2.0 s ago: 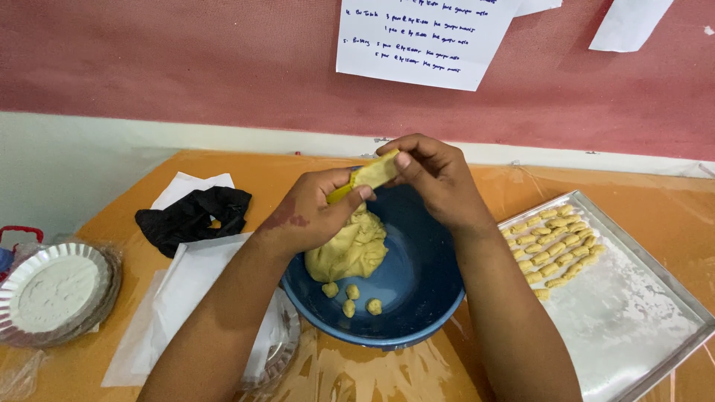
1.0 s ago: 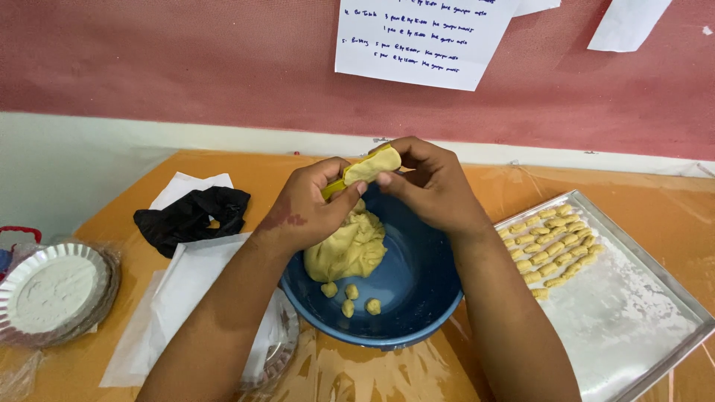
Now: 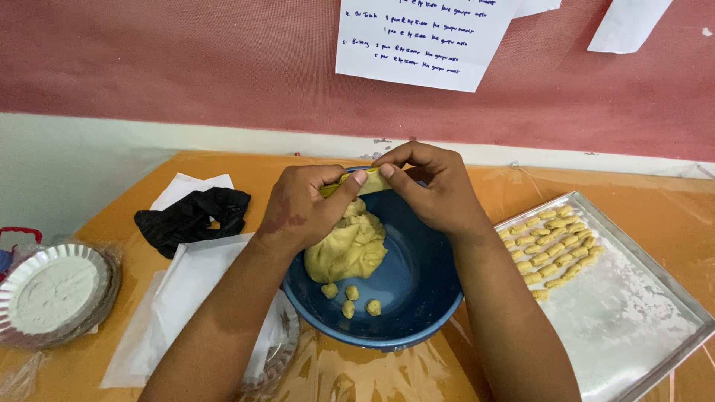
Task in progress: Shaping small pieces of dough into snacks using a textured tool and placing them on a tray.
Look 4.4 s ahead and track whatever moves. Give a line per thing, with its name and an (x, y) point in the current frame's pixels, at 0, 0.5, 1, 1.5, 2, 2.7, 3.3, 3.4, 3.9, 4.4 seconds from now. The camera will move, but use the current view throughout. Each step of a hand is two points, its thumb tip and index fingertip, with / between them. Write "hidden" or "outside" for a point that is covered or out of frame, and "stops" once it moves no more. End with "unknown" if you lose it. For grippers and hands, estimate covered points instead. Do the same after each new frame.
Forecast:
yellow ridged plastic paddle: (356, 179) (354, 187) (353, 179) (360, 171) (368, 179) (357, 177) (365, 172) (367, 172) (373, 186) (372, 186)
ridged dough piece: (371, 181) (370, 182) (368, 171) (371, 163) (382, 177) (371, 167) (376, 162) (378, 163) (385, 181) (383, 178)
left hand: (354, 173)/(345, 205) (368, 188)/(334, 211) (367, 180)/(348, 203) (348, 161)/(353, 198) (354, 176)/(347, 211) (362, 182)/(356, 204) (355, 179)/(361, 207) (359, 180)/(361, 212) (360, 191)/(360, 220) (357, 200)/(367, 215)
right hand: (384, 164)/(378, 165) (373, 174)/(370, 176) (381, 168)/(370, 160) (393, 155)/(377, 151) (401, 150)/(391, 163) (402, 151)/(385, 162) (408, 144)/(382, 158) (420, 138)/(382, 158) (428, 143)/(367, 154) (414, 143)/(366, 157)

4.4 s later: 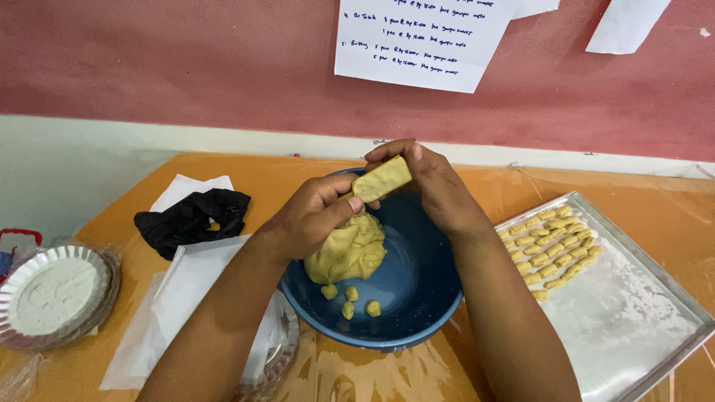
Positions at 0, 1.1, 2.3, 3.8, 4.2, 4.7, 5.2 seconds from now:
yellow ridged plastic paddle: (371, 186) (366, 166) (370, 174) (374, 179) (381, 182) (380, 176) (378, 175)
ridged dough piece: (382, 179) (371, 152) (373, 154) (382, 150) (390, 152) (393, 139) (433, 120)
left hand: (357, 201)/(367, 215) (359, 183)/(377, 171) (367, 212)/(388, 176) (370, 217)/(394, 187) (367, 226)/(393, 203) (367, 221)/(392, 199) (367, 220)/(390, 197)
right hand: (412, 144)/(365, 158) (362, 190)/(357, 148) (363, 192)/(369, 138) (376, 171)/(391, 119) (401, 145)/(402, 134) (388, 157)/(391, 130) (440, 123)/(429, 107)

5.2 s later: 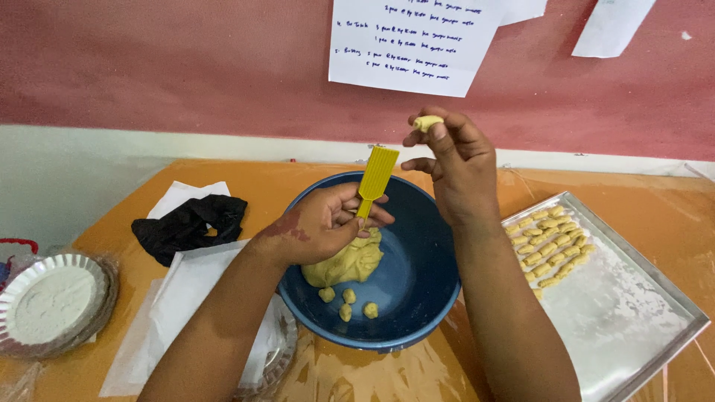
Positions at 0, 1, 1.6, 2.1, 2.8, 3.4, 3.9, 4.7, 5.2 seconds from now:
yellow ridged plastic paddle: (375, 178) (373, 177) (371, 179) (370, 179) (372, 180) (352, 155) (343, 148) (345, 169) (345, 175)
ridged dough piece: (428, 123) (604, 226) (609, 224) (586, 218) (560, 212) hidden hidden hidden hidden
small dough ball: (349, 296) (349, 296) (349, 296) (349, 296) (349, 296) (349, 296) (357, 249) (380, 133) (370, 161)
left hand: (365, 222)/(387, 199) (372, 219)/(388, 201) (368, 220)/(386, 201) (366, 219)/(383, 204) (366, 219)/(384, 205) (350, 178)/(362, 177) (336, 167)/(353, 169) (348, 184)/(362, 163) (345, 187)/(360, 185)
right hand: (434, 126)/(423, 110) (598, 233)/(602, 227) (603, 231)/(608, 222) (579, 209)/(570, 204) (576, 208)/(562, 205) (537, 183)/(535, 161) (348, 293)/(345, 293) (379, 141)/(372, 115) (370, 170)/(361, 147)

